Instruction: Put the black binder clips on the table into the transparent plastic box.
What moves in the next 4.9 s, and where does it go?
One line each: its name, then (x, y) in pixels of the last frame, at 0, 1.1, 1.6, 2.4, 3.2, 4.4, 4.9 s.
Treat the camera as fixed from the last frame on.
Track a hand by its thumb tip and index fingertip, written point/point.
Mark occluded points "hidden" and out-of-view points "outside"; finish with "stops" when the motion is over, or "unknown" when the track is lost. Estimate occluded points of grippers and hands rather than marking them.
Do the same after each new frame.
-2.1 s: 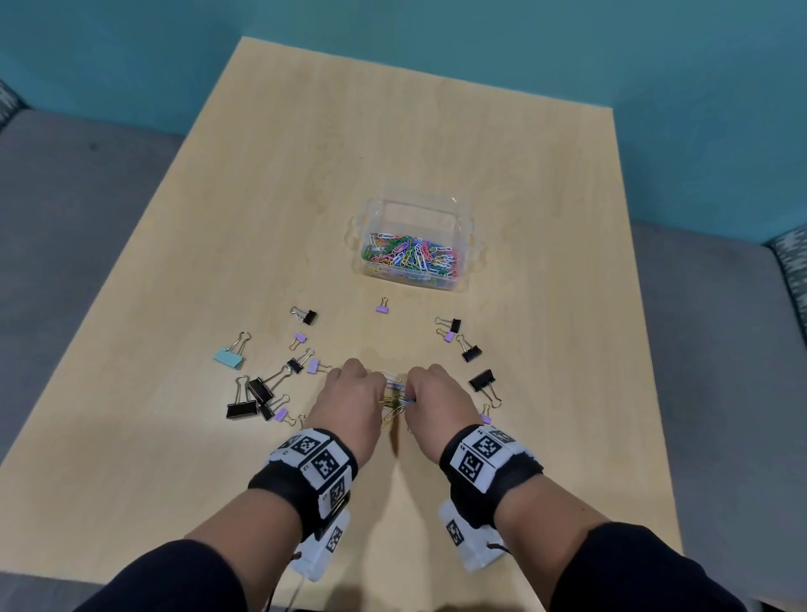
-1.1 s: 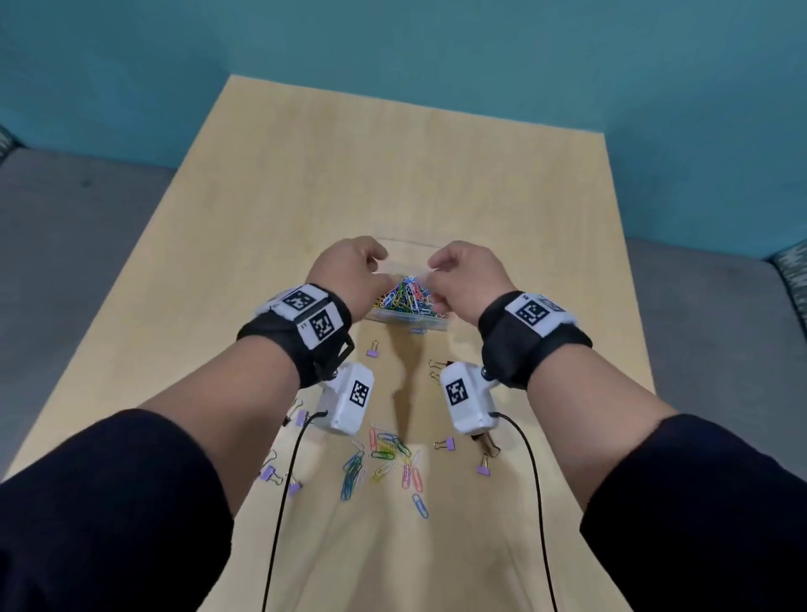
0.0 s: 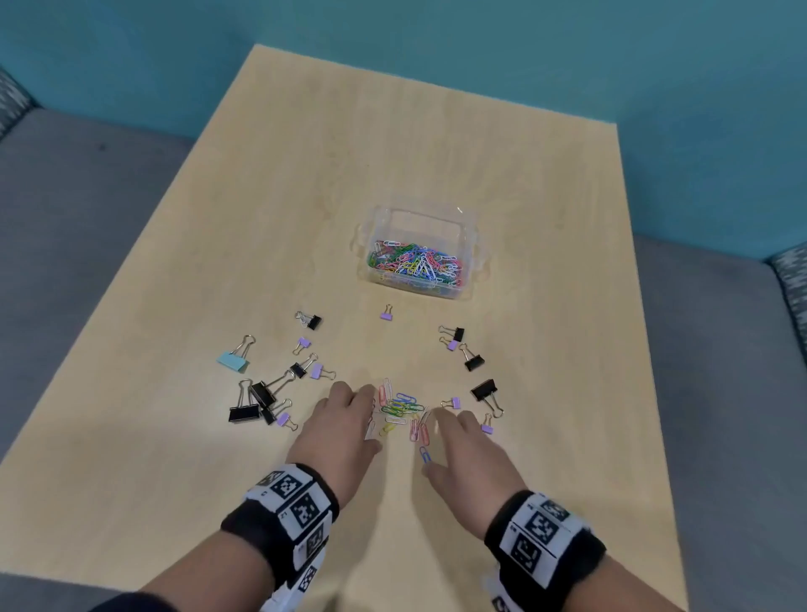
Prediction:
bunch of colored paper clips: (402, 411) (400, 393) (395, 406) (395, 406) (396, 399) stops
left hand: (377, 443)/(371, 400) (366, 399)/(382, 398) (388, 310)/(384, 314) (370, 420)/(356, 400) (367, 399)/(368, 396) (368, 402)/(361, 406) (405, 240)/(405, 231)
right hand: (431, 461)/(428, 422) (426, 411)/(416, 402) (443, 322)/(437, 319) (431, 459)/(422, 407) (415, 410)/(416, 409) (430, 437)/(411, 426) (441, 241)/(450, 228)

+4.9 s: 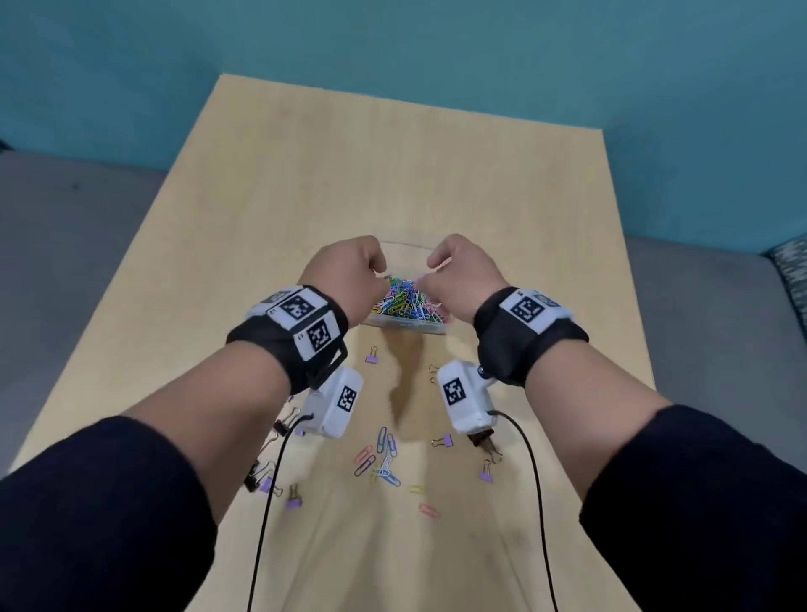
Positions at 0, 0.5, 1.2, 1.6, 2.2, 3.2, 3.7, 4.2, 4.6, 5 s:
bunch of colored paper clips: (382, 457) (385, 462) (387, 482) (395, 487) (396, 491) (388, 475) (388, 475) (391, 472) (385, 487) (380, 482)
left hand: (383, 284)/(383, 274) (338, 484)/(371, 439) (362, 493)/(371, 463) (371, 484)/(385, 477) (354, 488)/(366, 485) (349, 497)/(356, 482) (380, 294)/(376, 297) (331, 473)/(384, 429) (356, 484)/(353, 443) (358, 467)/(356, 467)
right hand: (422, 282)/(431, 268) (441, 496)/(404, 448) (435, 516)/(413, 481) (429, 499)/(412, 494) (439, 494)/(425, 501) (448, 504)/(435, 507) (438, 291)/(436, 283) (431, 496)/(402, 469) (413, 510)/(414, 481) (417, 496)/(400, 488)

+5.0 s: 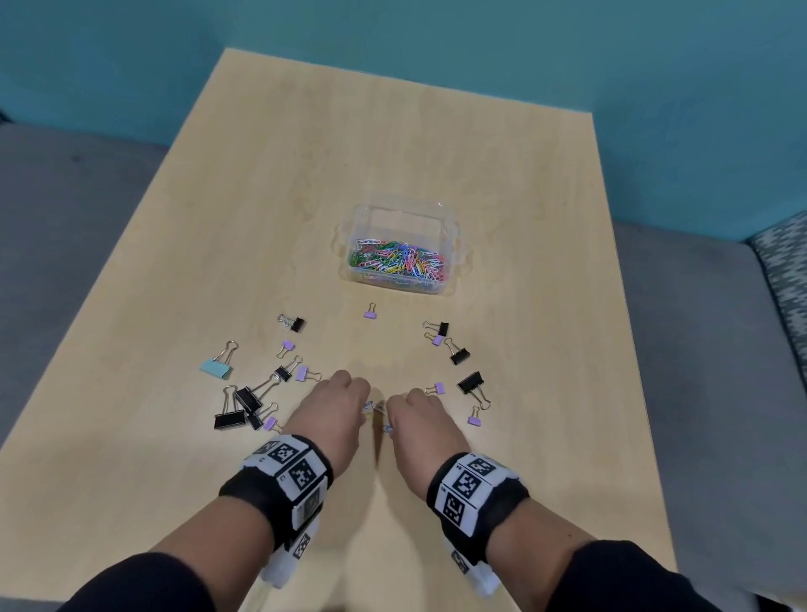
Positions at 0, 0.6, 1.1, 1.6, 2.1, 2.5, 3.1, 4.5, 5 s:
left hand: (356, 410)/(355, 407) (358, 409)/(362, 410) (357, 412)/(360, 409) (350, 465)/(363, 439) (362, 300)/(358, 294) (340, 277)/(343, 274) (344, 414)/(352, 411) (330, 364)/(339, 359) (366, 242)/(367, 229)
right hand: (411, 434)/(396, 425) (414, 439)/(388, 416) (416, 440)/(384, 428) (418, 456)/(388, 445) (440, 305)/(436, 301) (452, 276)/(442, 276) (408, 403)/(397, 401) (404, 411)/(373, 397) (393, 407)/(382, 408)

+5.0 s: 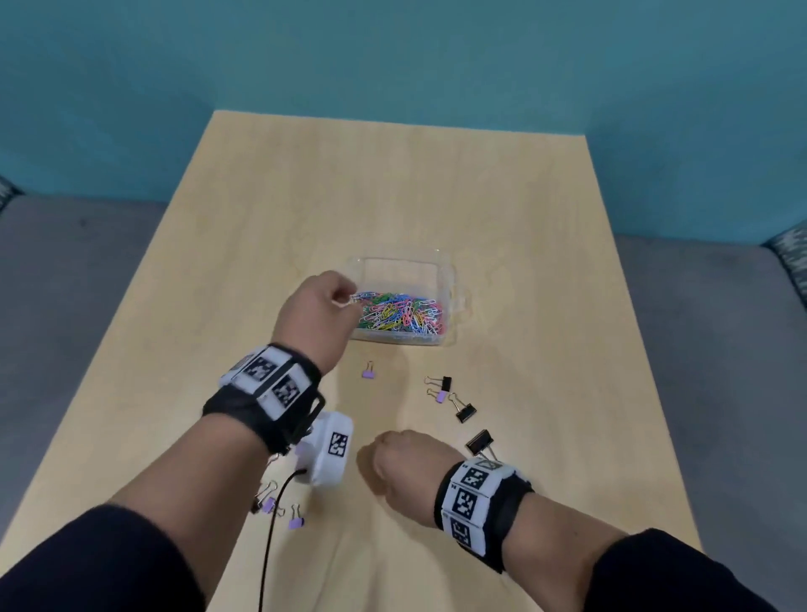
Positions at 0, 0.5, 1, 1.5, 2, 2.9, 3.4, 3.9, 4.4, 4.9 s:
small black binder clip: (444, 384) (444, 384) (437, 380) hidden hidden hidden (452, 275) (422, 267) stops
medium black binder clip: (464, 411) (464, 411) (464, 411) (464, 411) (464, 411) (464, 411) (464, 411) (464, 411) (480, 408) (497, 403)
purple binder clip: (440, 396) (440, 396) (440, 396) (440, 396) hidden hidden (423, 265) (392, 271) stops
left hand: (355, 307)/(356, 293) (234, 416)/(222, 391) (231, 447)/(225, 429) (223, 398)/(237, 395) (288, 388)/(289, 386) (349, 264)/(356, 259) (342, 253)/(344, 245) (247, 355)/(245, 361) (290, 425)/(279, 418) (274, 412)/(272, 411)
right hand: (397, 480)/(385, 482) (414, 292)/(407, 279) (454, 383)/(444, 376) (454, 374)/(446, 372) (442, 390)/(441, 385) (450, 400)/(432, 394) (440, 263)/(431, 250) (440, 252)/(435, 252) (463, 418)/(454, 402) (498, 396)/(505, 397)

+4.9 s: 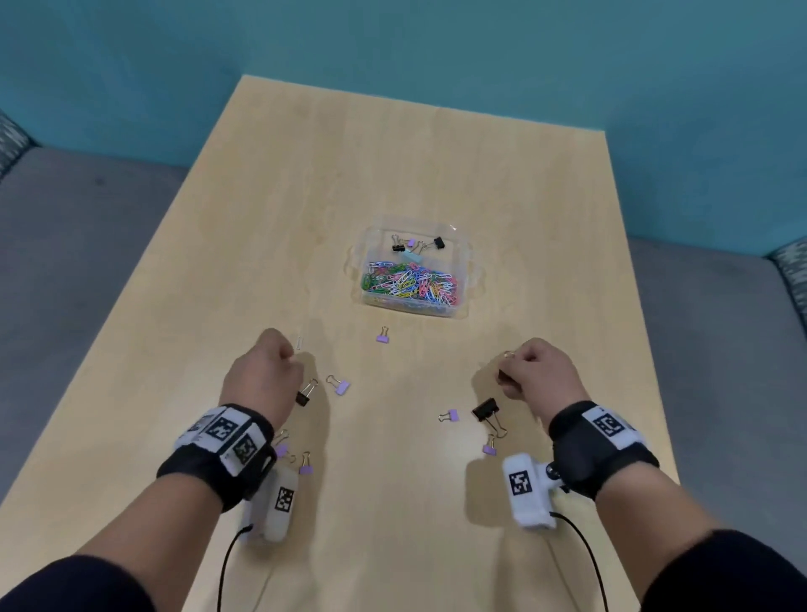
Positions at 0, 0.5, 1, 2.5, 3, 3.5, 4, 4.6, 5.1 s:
medium black binder clip: (506, 372) (505, 342) (505, 309) hidden hidden hidden hidden hidden hidden
large black binder clip: (485, 411) (481, 410) (504, 321) hidden hidden hidden hidden hidden hidden
small black binder clip: (303, 397) (303, 397) (303, 397) (303, 397) (314, 382) (326, 367) hidden hidden hidden
large black binder clip: (261, 426) (261, 426) (261, 426) (261, 426) hidden hidden hidden hidden (296, 405)
left hand: (293, 363)/(291, 362) (354, 389)/(341, 380) (331, 417)/(340, 397) (395, 225)/(394, 219) (326, 386)/(311, 372) (314, 374)/(313, 380) (321, 301)/(337, 288) (369, 248)/(375, 237) (290, 409)/(286, 397)
right hand: (507, 366)/(514, 366) (465, 412)/(482, 397) (495, 294)/(493, 302) (504, 460)/(487, 439) (463, 396)/(462, 395) (462, 418)/(458, 414) (382, 325)/(389, 335) (398, 354)/(394, 343) (398, 367)/(393, 360)

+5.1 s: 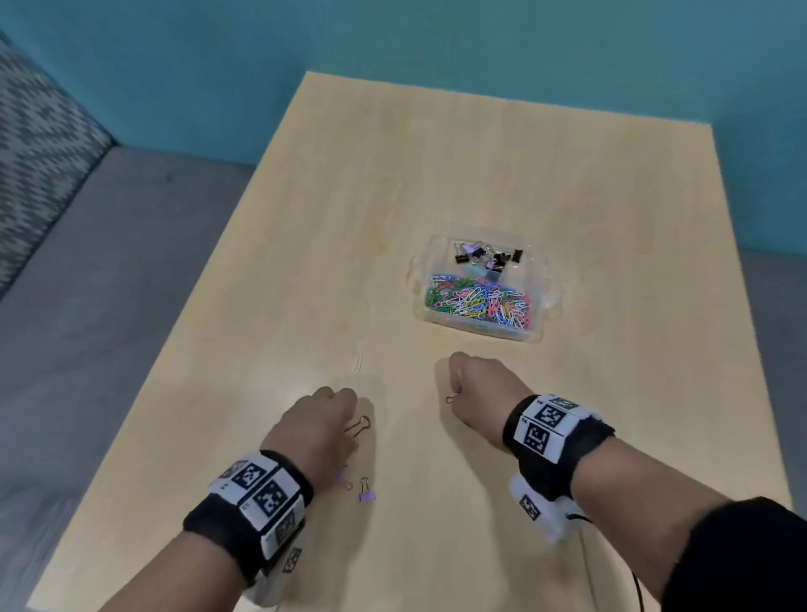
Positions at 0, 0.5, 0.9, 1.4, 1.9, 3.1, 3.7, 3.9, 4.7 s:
large black binder clip: (353, 428) (305, 404) hidden hidden hidden hidden hidden hidden hidden
large black binder clip: (302, 468) (302, 468) (297, 470) (314, 457) (300, 437) hidden hidden hidden hidden
medium black binder clip: (330, 465) (330, 465) (330, 465) (330, 465) (330, 465) (330, 465) (366, 460) (367, 472) hidden
left hand: (348, 434)/(345, 420) (313, 413)/(319, 406) (310, 474)/(301, 464) (323, 461)/(312, 453) (314, 456)/(287, 462) (462, 243)/(460, 242) (370, 461)/(352, 457) (371, 466)/(358, 470) (467, 244)/(470, 243)
right hand: (463, 396)/(459, 389) (465, 408)/(459, 404) (499, 283)/(511, 272) (449, 348)/(448, 339) (373, 498)/(360, 472) (374, 488)/(381, 464) (450, 391)/(454, 389) (499, 287)/(500, 284) (596, 458)/(610, 469)

